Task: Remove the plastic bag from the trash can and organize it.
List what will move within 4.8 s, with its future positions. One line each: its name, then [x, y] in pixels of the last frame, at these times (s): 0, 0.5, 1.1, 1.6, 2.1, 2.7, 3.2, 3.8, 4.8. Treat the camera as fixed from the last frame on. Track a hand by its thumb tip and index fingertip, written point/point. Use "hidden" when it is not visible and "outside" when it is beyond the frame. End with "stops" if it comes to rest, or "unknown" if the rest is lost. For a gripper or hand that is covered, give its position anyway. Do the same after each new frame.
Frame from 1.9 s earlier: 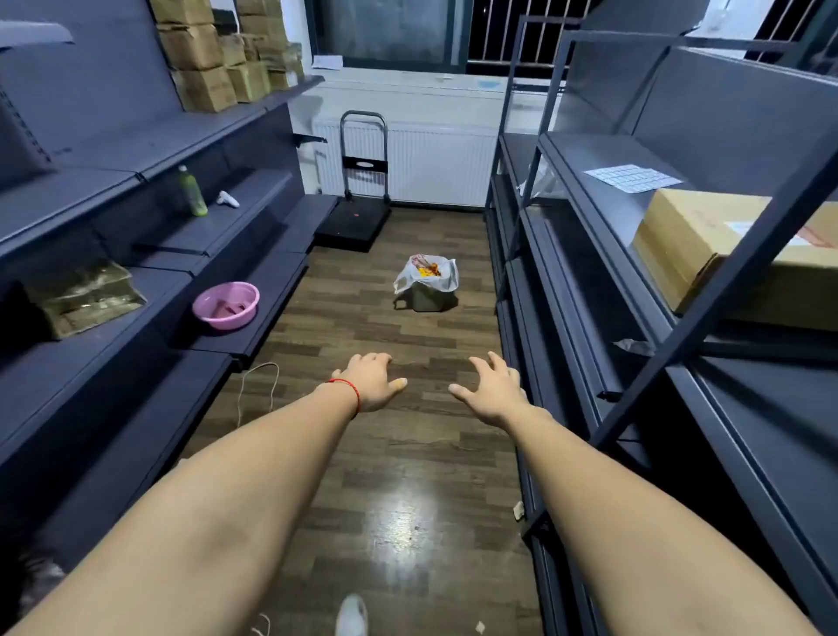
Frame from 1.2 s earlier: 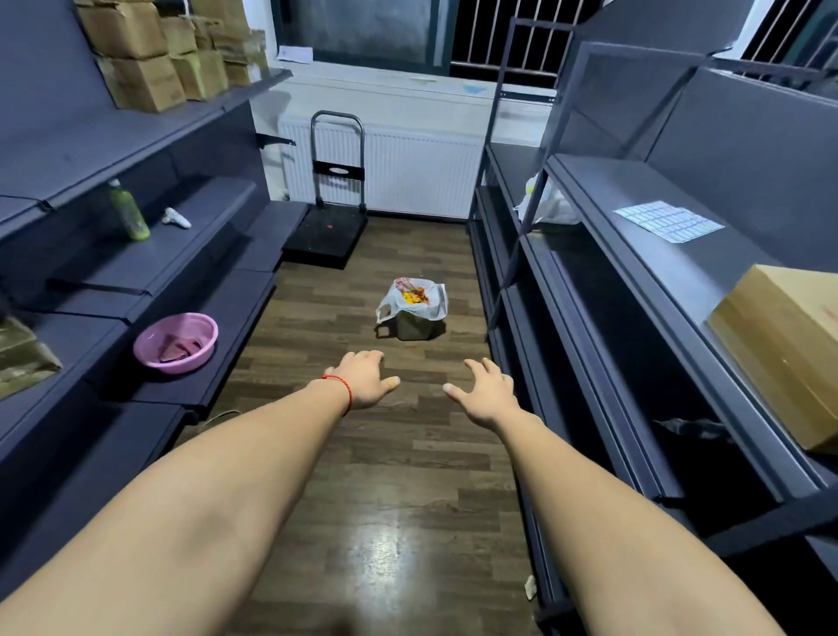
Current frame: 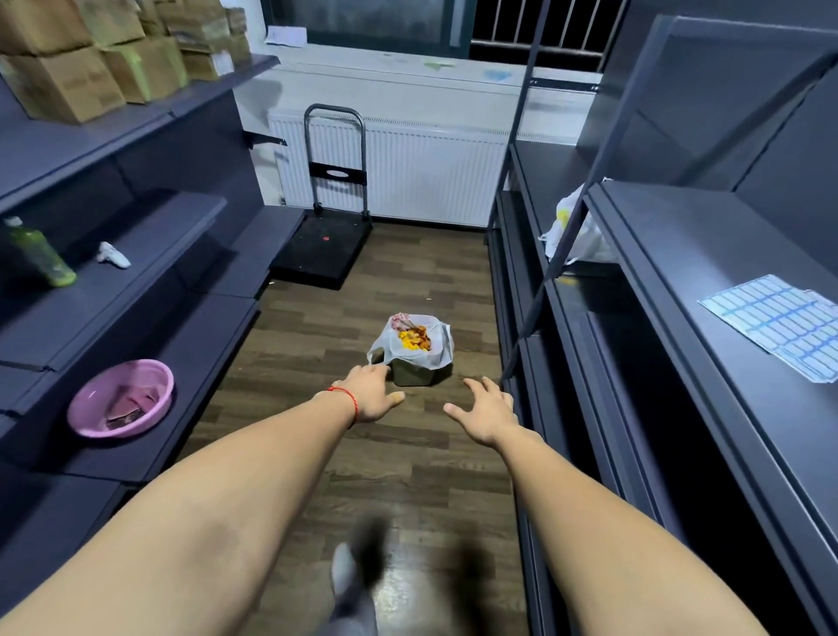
white plastic bag with red print, filled with orange scraps: [414, 340] [414, 340] [414, 340] [414, 340] [414, 340] [414, 339] [413, 340] [418, 323] [417, 327]
left hand: [403, 393]/[387, 371] [396, 312]/[383, 301] [410, 266]/[398, 261] [429, 241]/[415, 237] [409, 259]/[399, 258] [387, 336]/[381, 340] [384, 340]/[377, 341] [399, 313]/[396, 306] [414, 306]/[415, 308]
right hand: [446, 403]/[466, 378] [422, 309]/[442, 295] [431, 264]/[446, 256] [447, 239]/[458, 235] [440, 256]/[448, 254] [435, 326]/[441, 322] [438, 330]/[443, 327] [436, 302]/[442, 296] [417, 296]/[417, 301]

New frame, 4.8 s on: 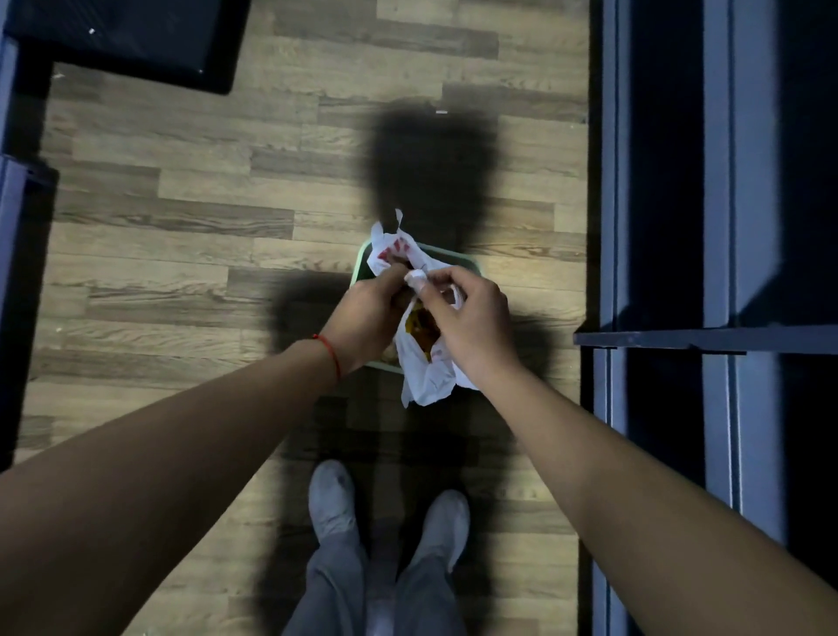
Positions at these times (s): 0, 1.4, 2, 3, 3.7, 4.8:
white plastic bag with red print, filled with orange scraps: [422, 325] [419, 327] [409, 329] [411, 339] [407, 331] [394, 323]
left hand: [412, 286]/[414, 284] [415, 316]/[431, 301] [403, 281]/[395, 305] [392, 292]/[396, 287] [381, 279]/[381, 269] [327, 298]/[313, 298]
right hand: [420, 274]/[422, 285] [417, 285]/[432, 273] [402, 303]/[407, 306] [419, 295]/[404, 281] [408, 282]/[407, 286] [453, 308]/[446, 305]

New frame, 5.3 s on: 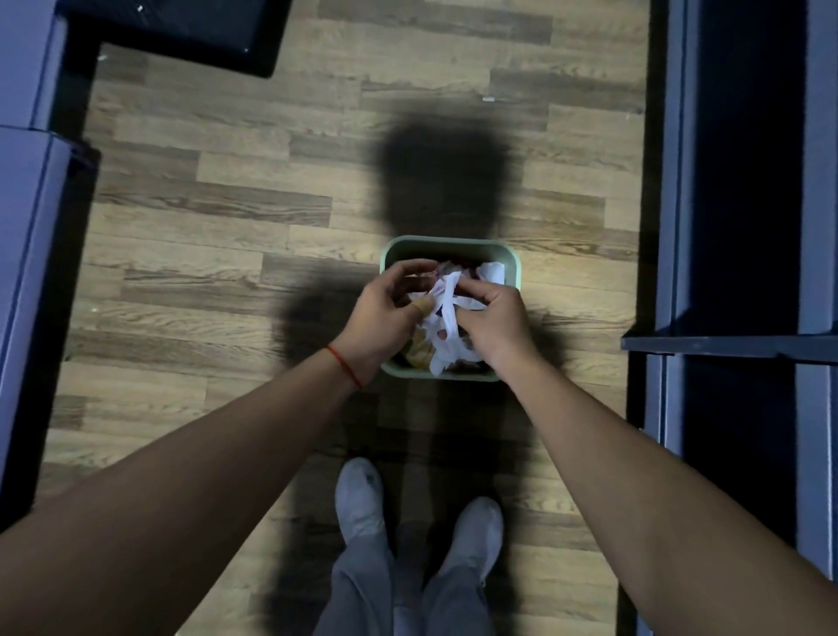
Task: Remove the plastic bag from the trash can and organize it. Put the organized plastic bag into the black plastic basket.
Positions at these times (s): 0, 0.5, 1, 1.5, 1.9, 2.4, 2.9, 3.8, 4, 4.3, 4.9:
white plastic bag with red print, filled with orange scraps: [446, 324] [440, 321] [438, 319] [442, 321] [450, 320] [449, 318] [522, 340] hidden hidden hidden hidden
left hand: [433, 297]/[434, 269] [436, 306]/[439, 275] [422, 291]/[412, 292] [441, 282]/[426, 298] [447, 298]/[451, 292] [407, 290]/[397, 261] [399, 286]/[368, 224] unknown
right hand: [447, 306]/[448, 275] [435, 308]/[440, 288] [442, 302]/[437, 292] [435, 315]/[432, 283] [468, 285]/[472, 268] [462, 269]/[477, 213] [674, 218]/[683, 4] unknown

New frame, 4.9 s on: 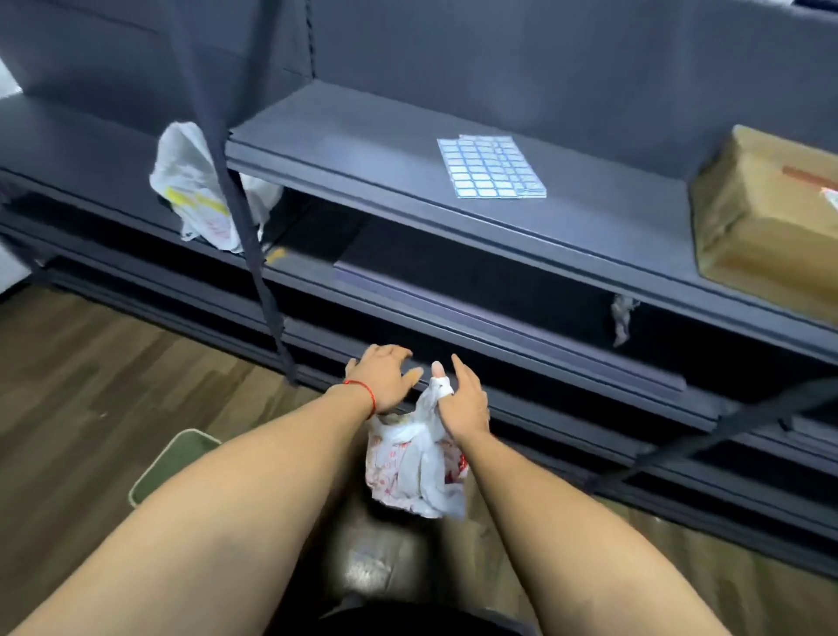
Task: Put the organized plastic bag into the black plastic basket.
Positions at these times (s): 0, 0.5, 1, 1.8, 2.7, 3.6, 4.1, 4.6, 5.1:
white plastic bag with red print, filled with orange scraps: [416, 459] [587, 537] outside outside outside outside outside outside outside
left hand: [421, 368]/[408, 351] [642, 452]/[626, 426] outside outside outside outside outside outside outside
right hand: [436, 363]/[453, 354] [663, 461]/[676, 455] outside outside outside outside outside outside outside

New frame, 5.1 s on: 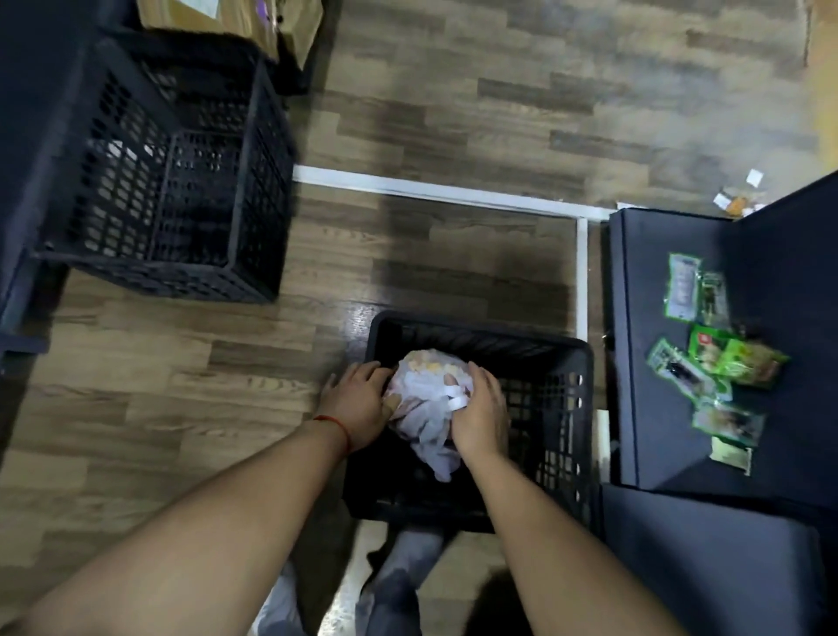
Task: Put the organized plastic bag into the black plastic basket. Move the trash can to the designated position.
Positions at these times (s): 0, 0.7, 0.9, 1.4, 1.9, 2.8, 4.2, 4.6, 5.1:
white plastic bag with red print, filled with orange scraps: [428, 407] [417, 444] [417, 444] [417, 444] hidden hidden hidden hidden hidden
left hand: [397, 393]/[388, 366] [249, 426]/[263, 319] unknown
right hand: [457, 381]/[469, 363] [337, 397]/[453, 283] unknown

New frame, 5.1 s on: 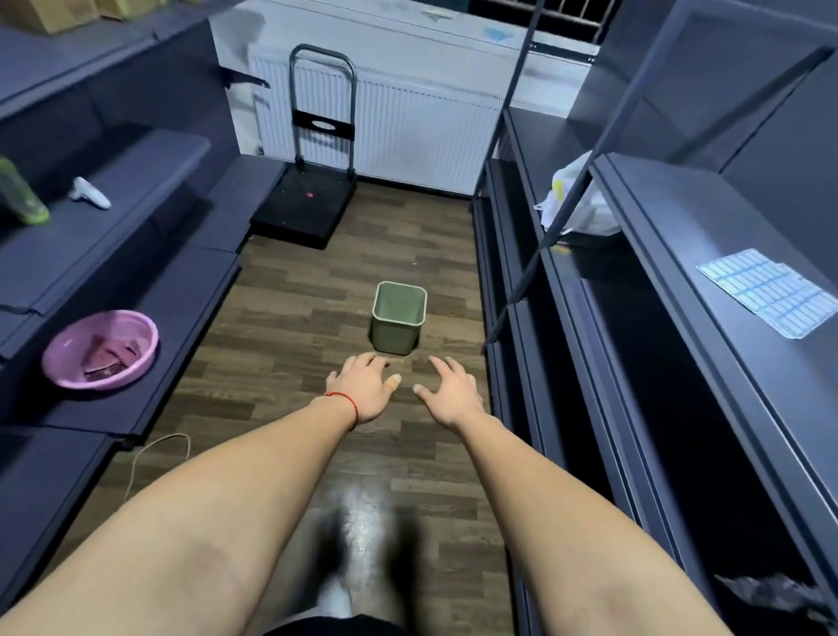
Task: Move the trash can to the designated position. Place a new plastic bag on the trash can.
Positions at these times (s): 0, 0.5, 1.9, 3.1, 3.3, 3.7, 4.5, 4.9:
empty white plastic bag with yellow stripe: [577, 199] [577, 199] [577, 199] [580, 201] [580, 203] [568, 183] [414, 259] [403, 295]
left hand: [397, 376]/[385, 364] [397, 305]/[386, 300] [421, 181]/[414, 182] [485, 190]/[477, 192] [499, 185]/[493, 185] [503, 175]/[498, 174] [403, 222]/[404, 221] [391, 263]/[388, 255]
right hand: [414, 385]/[431, 356] [414, 318]/[428, 300] [434, 190]/[446, 185] [565, 171]/[574, 179] [565, 178]/[587, 179] [534, 163]/[549, 159] [435, 219]/[425, 217] [418, 263]/[409, 254]

